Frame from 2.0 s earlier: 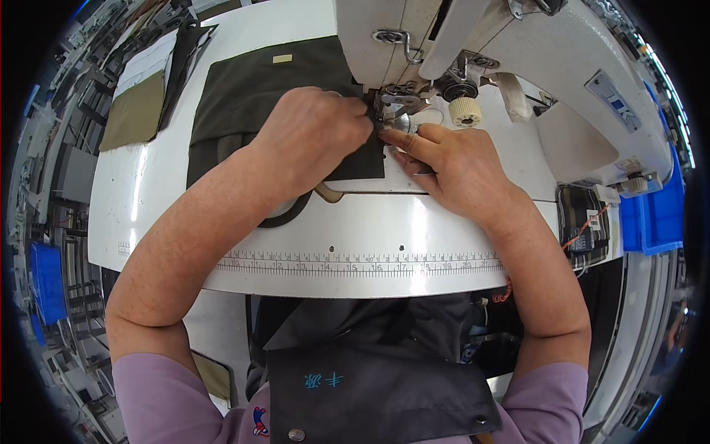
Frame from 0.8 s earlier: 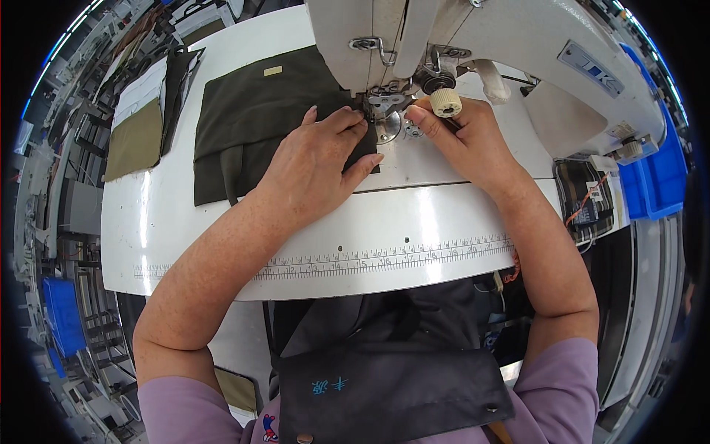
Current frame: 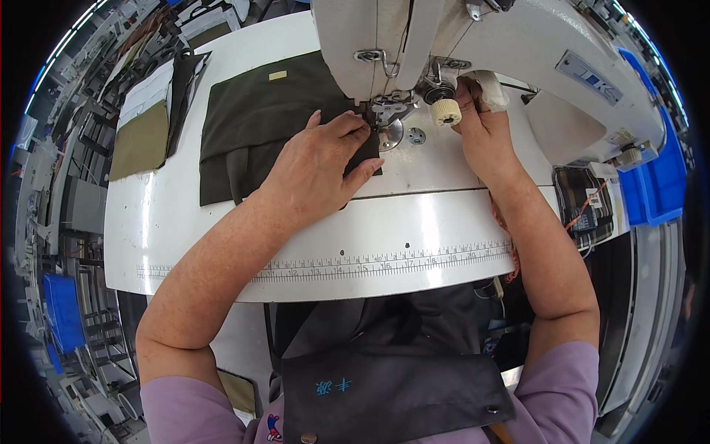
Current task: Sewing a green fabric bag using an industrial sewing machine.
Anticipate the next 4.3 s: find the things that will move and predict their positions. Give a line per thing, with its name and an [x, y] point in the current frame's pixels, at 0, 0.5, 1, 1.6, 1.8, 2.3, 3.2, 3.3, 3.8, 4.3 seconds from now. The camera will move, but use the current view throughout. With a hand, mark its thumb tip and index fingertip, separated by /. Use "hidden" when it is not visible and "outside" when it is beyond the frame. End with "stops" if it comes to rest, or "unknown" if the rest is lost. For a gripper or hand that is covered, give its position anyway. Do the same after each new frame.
dark green fabric bag with handles: [275, 130] [275, 132] [275, 138] [277, 123] [271, 123] [262, 221] [100, 412] [100, 406] [241, 297] [242, 276]
black metal thread snips on an orange cord: hidden hidden hidden [449, 129] [444, 129] [430, 135] [424, 134] [428, 130] [438, 133] [460, 131]
left hand: [372, 162]/[362, 130] [368, 166]/[359, 133] [374, 170]/[361, 139] [367, 151]/[357, 124] [364, 152]/[352, 113] [336, 317]/[348, 245] [59, 309]/[72, 285] [61, 308]/[74, 284] [282, 341]/[272, 316] [226, 286]/[234, 295]
right hand: [449, 78]/[433, 99] [438, 78]/[426, 99] [438, 86]/[420, 96] [415, 121]/[416, 117] [411, 124]/[416, 122] [407, 139]/[410, 133] [406, 140]/[406, 131] [409, 135]/[408, 127] [420, 136]/[418, 131] [443, 134]/[435, 126]

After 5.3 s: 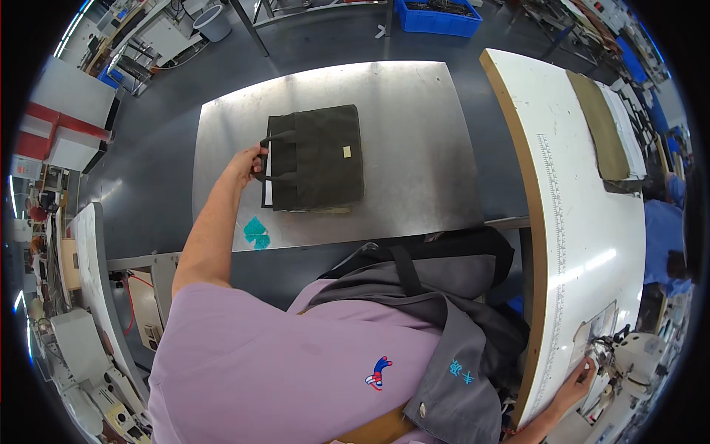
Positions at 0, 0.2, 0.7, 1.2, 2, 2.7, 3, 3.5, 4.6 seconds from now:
dark green fabric bag with handles: [314, 159] [312, 159] [301, 173] stops
dark green fabric bag with handles: [605, 125] [605, 125] [605, 125] [605, 125] [606, 131] [596, 111] [598, 119] [597, 153] [548, 276]
black metal thread snips on an orange cord: [584, 374] [583, 373] [576, 371] [571, 373] [575, 368] [578, 384] [579, 391] stops
left hand: [259, 141]/[265, 151] [259, 148]/[251, 147] [343, 88]/[345, 70] [624, 177]/[629, 154] [631, 167]/[626, 119] [617, 142]/[609, 136] [617, 141]/[606, 137] [626, 63]/[636, 85] [591, 242]/[601, 232]
right hand: [583, 363]/[585, 359] [584, 362]/[586, 358] [577, 360]/[577, 360] [568, 361]/[571, 360] [571, 355]/[574, 354] [558, 352]/[563, 355] [581, 178]/[604, 170] [606, 181]/[601, 160] [575, 325]/[565, 342]

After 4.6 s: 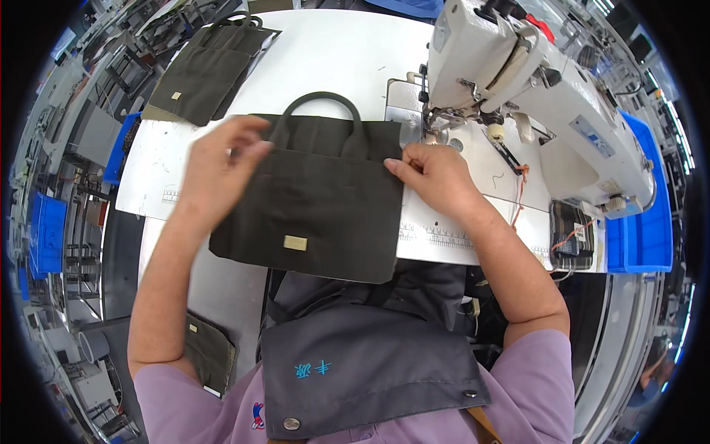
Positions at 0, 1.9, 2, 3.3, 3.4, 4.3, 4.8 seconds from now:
dark green fabric bag with handles: [311, 198] [323, 195] [323, 195] [343, 163] [342, 163] [342, 158] [343, 154]
black metal thread snips on an orange cord: [505, 154] [432, 168] [432, 168] [456, 162] [456, 155] [439, 167] [473, 152]
left hand: [266, 147]/[262, 126] [393, 168]/[386, 163] [393, 169]/[386, 164] [409, 147]/[411, 130] [412, 148]/[409, 132] [410, 147]/[408, 131] [411, 145]/[412, 126]
right hand: [391, 160]/[414, 174] [429, 171]/[428, 163] [429, 171]/[428, 163] [444, 169]/[441, 156] [449, 163]/[443, 145] [438, 170]/[427, 142] [450, 149]/[449, 140]

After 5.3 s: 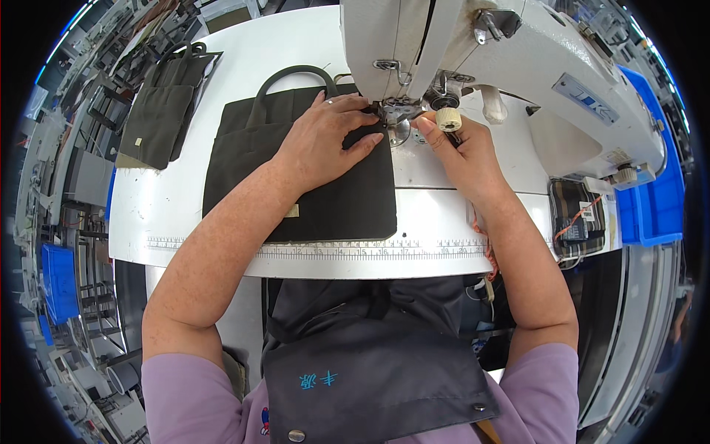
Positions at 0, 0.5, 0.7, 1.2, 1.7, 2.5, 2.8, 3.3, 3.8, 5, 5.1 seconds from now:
dark green fabric bag with handles: [302, 164] [301, 165] [308, 164] [314, 168] [315, 167] [314, 167] [317, 166] [319, 165] [322, 166] [296, 148] [298, 142]
black metal thread snips on an orange cord: [449, 135] [427, 137] [418, 143] [415, 151] [404, 140] hidden hidden hidden hidden [409, 169] [411, 167]
left hand: [374, 140]/[372, 120] [368, 161]/[361, 140] [372, 242]/[384, 212] [369, 191]/[360, 187] [360, 194]/[359, 174] [354, 196]/[376, 164] [344, 199]/[374, 158] [348, 197]/[373, 161] [363, 189]/[384, 166] [378, 185]/[384, 144] [378, 183]/[383, 139]
right hand: [421, 126]/[418, 119] [411, 139]/[424, 136] [414, 149]/[417, 136] [404, 155]/[403, 146] [405, 154]/[405, 149] [409, 162]/[407, 157] [408, 162]/[408, 156] [410, 158]/[407, 154] [409, 161]/[406, 156] [414, 174]/[399, 141] [416, 171]/[401, 139]

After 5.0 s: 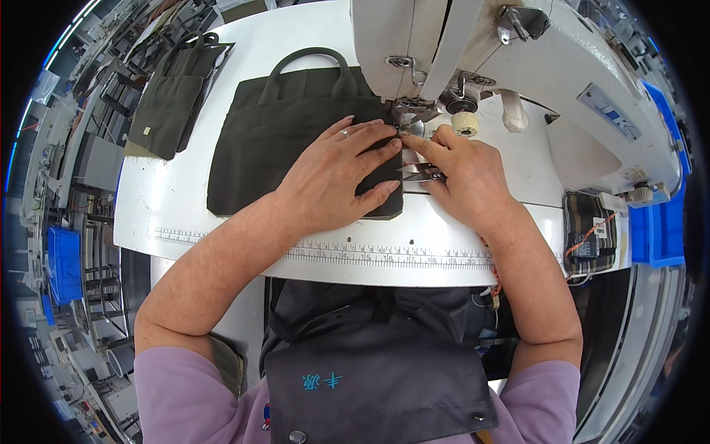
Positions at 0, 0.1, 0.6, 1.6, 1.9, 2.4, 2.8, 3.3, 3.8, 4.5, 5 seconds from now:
dark green fabric bag with handles: [305, 144] [307, 139] [315, 134] [312, 134] [312, 135] [306, 109] [300, 97] [283, 122] [277, 146] [281, 152] [279, 154]
black metal thread snips on an orange cord: [422, 172] [424, 170] [433, 175] [420, 217] [422, 222] [423, 178] [428, 172] [425, 162] [595, 276] [606, 283] [532, 262]
left hand: [388, 187]/[397, 144] [389, 185]/[396, 140] [371, 213]/[379, 197] [356, 190]/[385, 175] [345, 208]/[385, 195] [344, 163]/[388, 156] [345, 130]/[386, 124] [340, 144]/[385, 121] [357, 164]/[375, 124] [361, 168]/[374, 119] [371, 172]/[382, 121]
right hand: [426, 177]/[412, 142] [428, 174]/[414, 140] [435, 175]/[419, 157] [410, 196]/[406, 187] [411, 207]/[408, 199] [420, 181]/[406, 157] [427, 176]/[412, 143] [435, 169]/[422, 141] [591, 256]/[603, 254] [604, 263]/[620, 262] [514, 240]/[531, 221]

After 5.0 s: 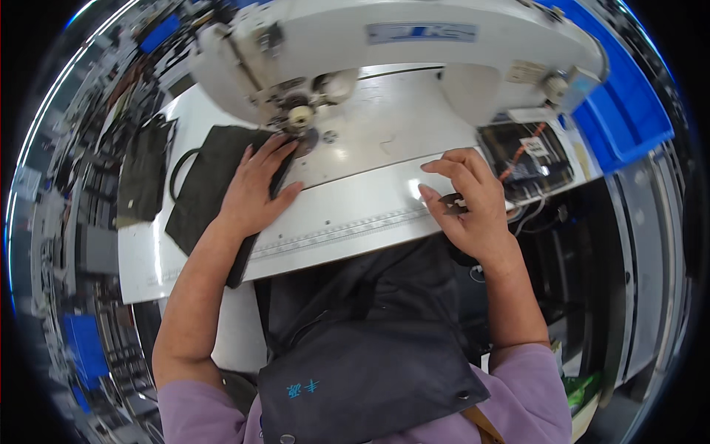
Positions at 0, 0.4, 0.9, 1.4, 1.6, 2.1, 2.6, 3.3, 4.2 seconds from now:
dark green fabric bag with handles: [222, 194] [218, 176] [222, 199] [230, 207] [229, 206] [238, 214] [262, 232] [262, 222] [258, 225]
black metal thread snips on an orange cord: [453, 204] [333, 153] [329, 164] [329, 162] [331, 159] [330, 159] [331, 158] [336, 153] [375, 126]
left hand: [296, 186]/[292, 143] [290, 190]/[295, 145] [300, 190]/[298, 153] [307, 186]/[297, 148] [308, 183]/[297, 147] [291, 177]/[297, 151] [315, 183]/[303, 155] [314, 177]/[307, 145] [315, 287]/[313, 256]
right hand: [426, 192]/[430, 168] [333, 160]/[328, 143] [334, 171]/[312, 150] [333, 168]/[314, 147] [336, 166]/[316, 144] [334, 163]/[317, 144] [337, 162]/[318, 144] [341, 157]/[327, 143] [345, 296]/[350, 281]

